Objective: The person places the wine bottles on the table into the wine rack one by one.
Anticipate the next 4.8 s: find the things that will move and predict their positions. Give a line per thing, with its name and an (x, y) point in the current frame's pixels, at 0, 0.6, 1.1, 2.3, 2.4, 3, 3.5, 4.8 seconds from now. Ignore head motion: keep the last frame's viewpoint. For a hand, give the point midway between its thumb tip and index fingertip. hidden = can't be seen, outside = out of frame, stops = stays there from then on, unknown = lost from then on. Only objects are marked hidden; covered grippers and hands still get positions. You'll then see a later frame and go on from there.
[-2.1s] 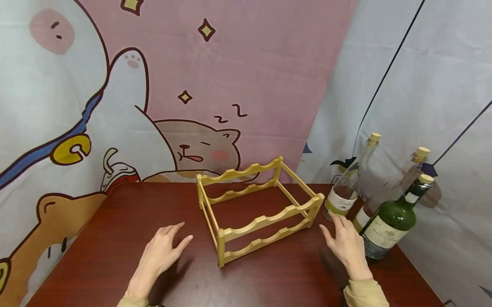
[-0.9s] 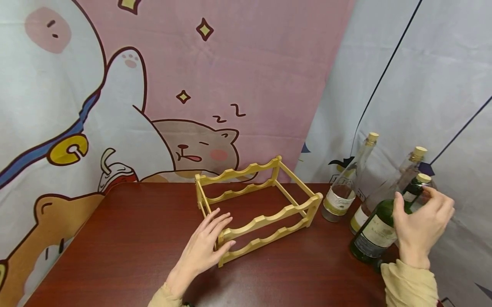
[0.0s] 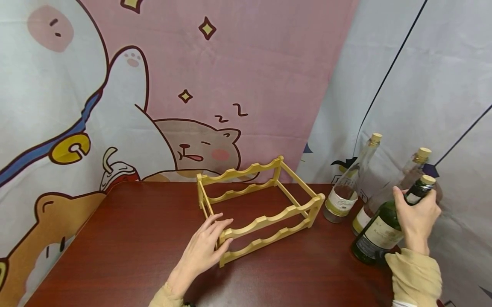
dark green wine bottle: (387, 225) (387, 226) (381, 224) (366, 226) (362, 228) (355, 230) (351, 230) (345, 230)
left hand: (234, 231) (234, 231) (235, 231) (234, 231) (235, 232) (237, 232) (270, 236) (308, 240)
right hand: (410, 188) (412, 188) (408, 188) (393, 190) (391, 193) (385, 199) (384, 201) (381, 203)

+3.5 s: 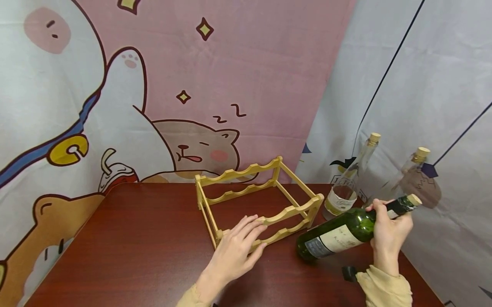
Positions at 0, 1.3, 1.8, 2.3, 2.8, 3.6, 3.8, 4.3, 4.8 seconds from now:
dark green wine bottle: (350, 230) (343, 231) (340, 231) (338, 230) (335, 230) (333, 229) (333, 228) (329, 229) (324, 229)
left hand: (268, 237) (306, 241) (316, 239) (317, 239) (315, 240) (312, 240) (311, 240) (307, 240) (302, 240)
right hand: (383, 201) (379, 203) (377, 203) (374, 203) (373, 202) (368, 203) (366, 203) (365, 216) (367, 225)

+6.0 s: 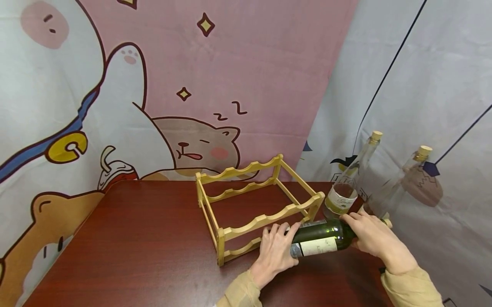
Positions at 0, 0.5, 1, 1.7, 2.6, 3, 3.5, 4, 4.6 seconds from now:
dark green wine bottle: (327, 236) (327, 238) (328, 242) (333, 248) (337, 251) (339, 250) (340, 247) (340, 245) (336, 242)
left hand: (301, 244) (303, 244) (304, 244) (306, 247) (313, 243) (297, 225) (277, 213) (276, 215) (277, 218)
right hand: (351, 233) (353, 238) (358, 244) (360, 255) (367, 264) (373, 266) (375, 266) (375, 267) (369, 264)

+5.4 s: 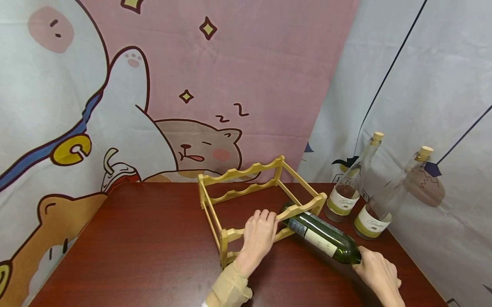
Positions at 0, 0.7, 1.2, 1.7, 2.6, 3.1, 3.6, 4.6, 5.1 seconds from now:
dark green wine bottle: (325, 237) (313, 231) (305, 225) (299, 221) (292, 214) (288, 209) (285, 205) (281, 203) (281, 203)
right hand: (359, 264) (348, 261) (336, 257) (327, 253) (317, 246) (311, 242) (306, 237) (300, 232) (299, 228)

